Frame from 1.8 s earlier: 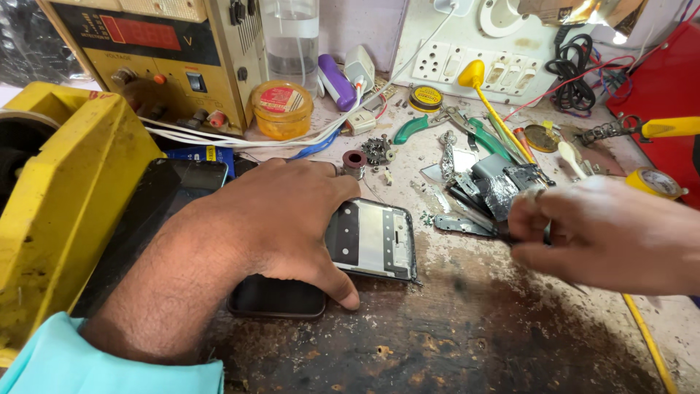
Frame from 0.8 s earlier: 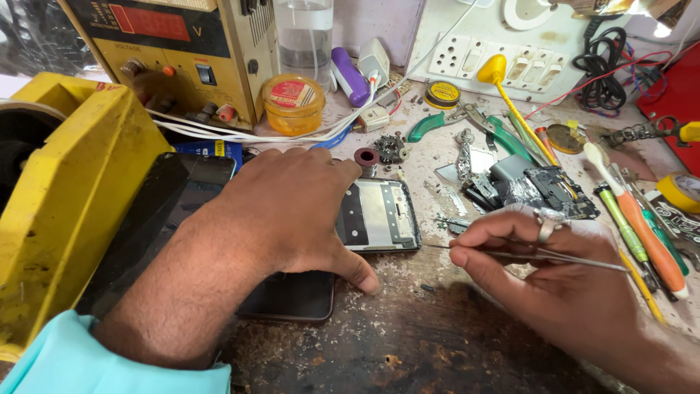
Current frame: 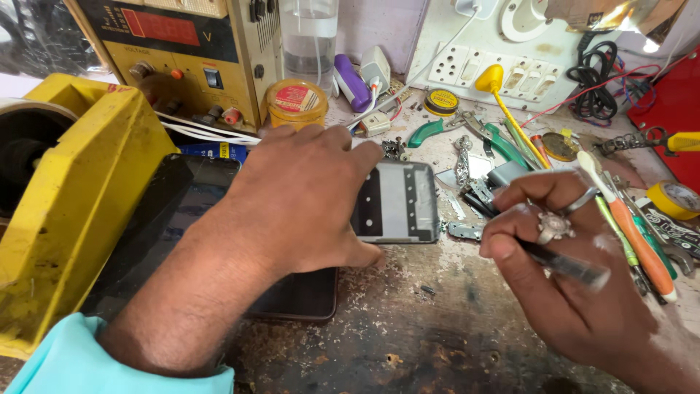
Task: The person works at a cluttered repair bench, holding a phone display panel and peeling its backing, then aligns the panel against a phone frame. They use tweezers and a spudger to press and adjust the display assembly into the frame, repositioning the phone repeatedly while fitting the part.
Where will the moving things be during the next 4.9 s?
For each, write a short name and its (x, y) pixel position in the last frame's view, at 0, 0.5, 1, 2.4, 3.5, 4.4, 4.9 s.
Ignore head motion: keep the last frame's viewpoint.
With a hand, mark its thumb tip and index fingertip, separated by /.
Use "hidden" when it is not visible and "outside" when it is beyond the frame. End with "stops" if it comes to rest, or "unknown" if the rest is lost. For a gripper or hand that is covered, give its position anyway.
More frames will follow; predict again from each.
opened phone frame with metal plate: (357, 201) (367, 205) (373, 204) (358, 189) (352, 223) stops
black metal tweezers: (542, 255) (495, 285) (477, 284) (489, 260) (536, 233) (520, 238) (512, 226)
left hand: (368, 259)/(363, 158) (374, 265)/(382, 153) (378, 258)/(400, 146) (364, 247)/(378, 138) (374, 290)/(357, 190) (384, 281)/(359, 176) (385, 285)/(358, 179)
right hand: (498, 244)/(495, 244) (461, 273)/(451, 242) (465, 270)/(463, 264) (459, 286)/(467, 274) (551, 185)/(490, 213) (455, 258)/(458, 250) (447, 249)/(470, 248)

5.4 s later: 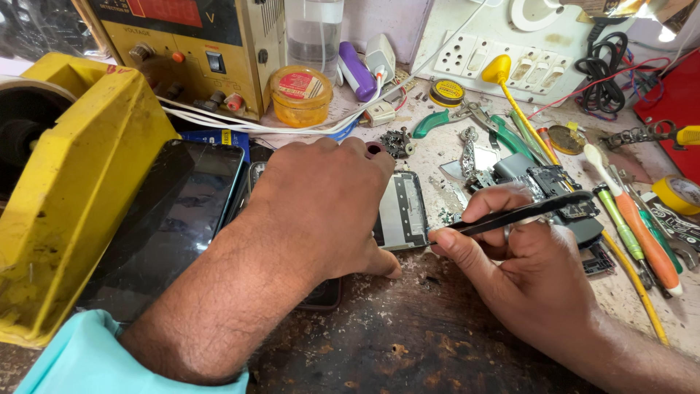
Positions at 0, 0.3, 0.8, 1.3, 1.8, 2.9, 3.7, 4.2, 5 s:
opened phone frame with metal plate: (352, 210) (352, 211) (350, 218) (351, 218) (354, 223) (349, 233) (348, 229) (344, 229) (331, 232)
black metal tweezers: (512, 217) (507, 222) (511, 232) (504, 300) (533, 284) (541, 257) (505, 305) (513, 272) (527, 268)
left hand: (387, 277)/(361, 172) (385, 276)/(360, 175) (387, 268)/(350, 198) (390, 275)/(342, 218) (392, 277)/(343, 222) (400, 279)/(349, 228) (388, 275)/(338, 224) (378, 275)/(335, 222) (412, 290)/(369, 206)
right hand: (444, 238)/(468, 224) (448, 245)/(464, 242) (449, 248)/(460, 232) (451, 270)/(460, 263) (460, 272)/(476, 266) (466, 259)/(485, 265) (444, 274)/(460, 272) (449, 271)/(458, 262) (450, 269)/(468, 267)

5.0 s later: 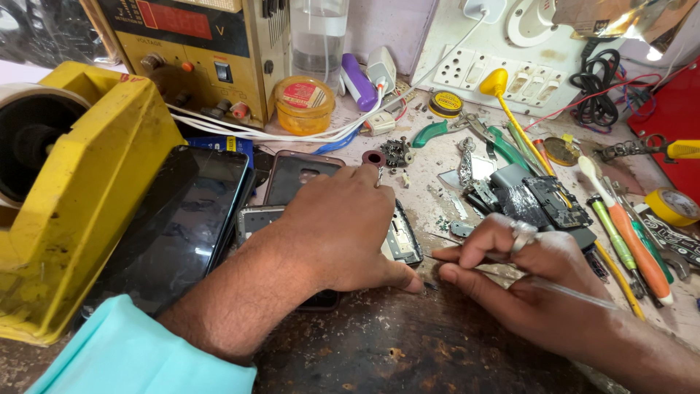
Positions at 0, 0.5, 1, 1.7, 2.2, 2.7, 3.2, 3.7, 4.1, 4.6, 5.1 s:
opened phone frame with metal plate: (330, 238) (331, 243) (334, 243) (347, 224) (351, 224) (350, 230) (328, 204) (337, 208) stops
black metal tweezers: (523, 276) (524, 266) (501, 320) (546, 255) (525, 253) (525, 284) (563, 222) (575, 195) (568, 174) (565, 203) (564, 203)
left hand: (410, 297)/(369, 213) (413, 296)/(373, 211) (414, 279)/(373, 224) (425, 261)/(386, 179) (423, 257)/(384, 167) (419, 270)/(382, 181) (391, 267)/(413, 169) (415, 236)/(428, 181) (411, 221)/(422, 197) (416, 228)/(427, 199) (414, 227)/(424, 200)
right hand: (447, 276)/(465, 274) (455, 272)/(469, 275) (443, 286)/(460, 288) (486, 256)/(490, 245) (460, 255)/(463, 250) (452, 274)/(462, 257) (516, 198)/(498, 183) (506, 202)/(506, 179) (493, 191)/(479, 199) (486, 205)/(481, 200) (492, 208)/(484, 201)

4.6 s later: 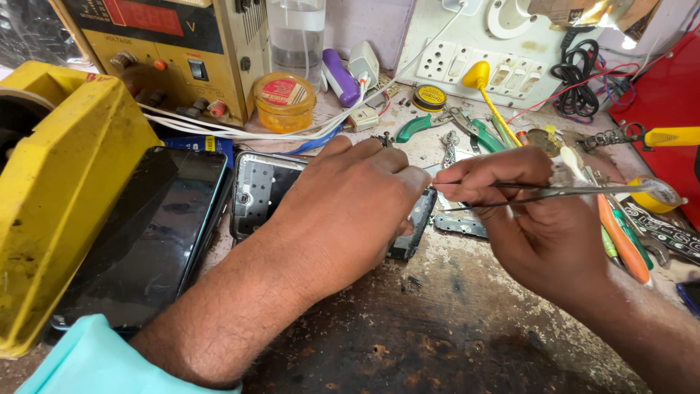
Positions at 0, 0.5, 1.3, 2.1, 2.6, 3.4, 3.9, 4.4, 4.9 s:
black metal tweezers: (547, 194) (546, 193) (536, 171) (535, 145) (532, 149) (527, 149) (506, 167) (558, 159) (561, 146)
left hand: (402, 223)/(412, 194) (400, 222)/(409, 195) (401, 212)/(406, 199) (405, 218)/(407, 206) (405, 218)/(411, 206) (410, 216)/(413, 208) (408, 216)/(410, 206) (405, 216)/(411, 204) (407, 211)/(410, 199)
right hand: (471, 198)/(465, 193) (477, 201)/(468, 194) (473, 196)/(460, 189) (479, 197)/(469, 198) (472, 204)/(470, 185) (466, 207)/(469, 195) (459, 222)/(455, 207) (489, 198)/(480, 202) (493, 190)/(486, 197)

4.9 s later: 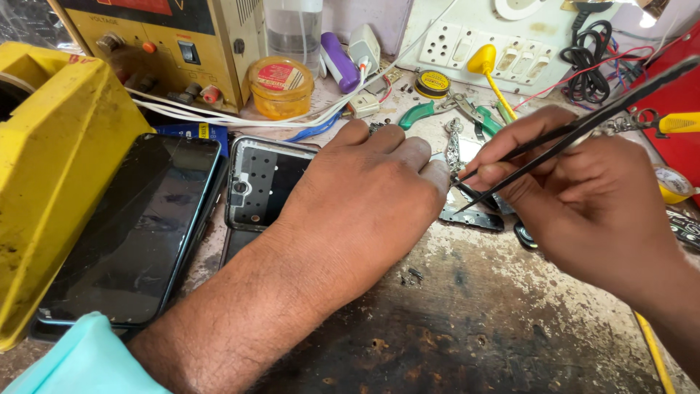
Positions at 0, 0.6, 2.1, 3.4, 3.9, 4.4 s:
black metal tweezers: (571, 134) (573, 143) (546, 145) (541, 163) (534, 143) (483, 181)
left hand: (409, 201)/(412, 189) (410, 200)/(417, 185) (408, 202)/(412, 188) (404, 198)/(410, 183) (396, 195)/(407, 180) (403, 205)/(409, 190)
right hand: (498, 180)/(490, 187) (504, 191)/(483, 186) (476, 191)/(467, 192) (484, 201)/(469, 196) (491, 184)/(480, 181) (438, 221)/(456, 202)

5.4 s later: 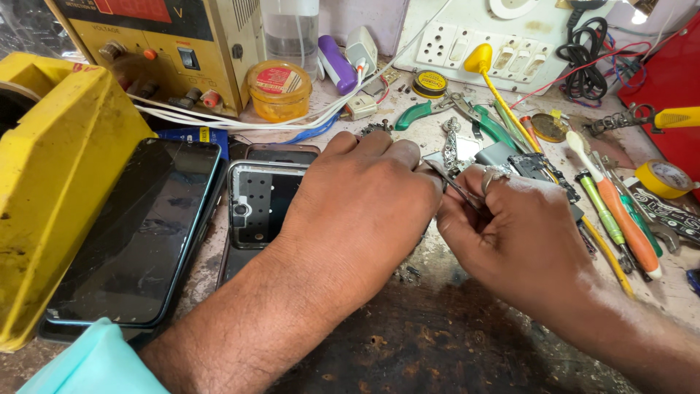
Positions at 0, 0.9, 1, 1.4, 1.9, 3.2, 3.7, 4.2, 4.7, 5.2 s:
opened phone frame with metal plate: (326, 209) (320, 212) (321, 212) (323, 215) (329, 225) (330, 179) (327, 180) (333, 186) (325, 163) (339, 188)
black metal tweezers: (457, 189) (447, 231) (447, 229) (463, 183) (460, 181) (494, 172) (484, 196) (544, 138) (546, 129) (527, 141)
left hand: (400, 210)/(402, 210) (387, 195)/(396, 175) (387, 197)/(396, 179) (398, 201)/(409, 173) (408, 217)/(405, 202) (400, 190)/(420, 148) (394, 195)/(407, 149) (397, 207)/(388, 172) (399, 174)/(384, 146) (408, 202)/(398, 173)
right hand: (440, 208)/(466, 211) (430, 262)/(432, 251) (434, 268)/(436, 252) (432, 217)/(449, 213) (443, 208)/(467, 213) (476, 190)/(484, 216) (457, 221)/(454, 223) (484, 181)/(496, 155) (499, 159)/(520, 127) (485, 177)/(499, 134)

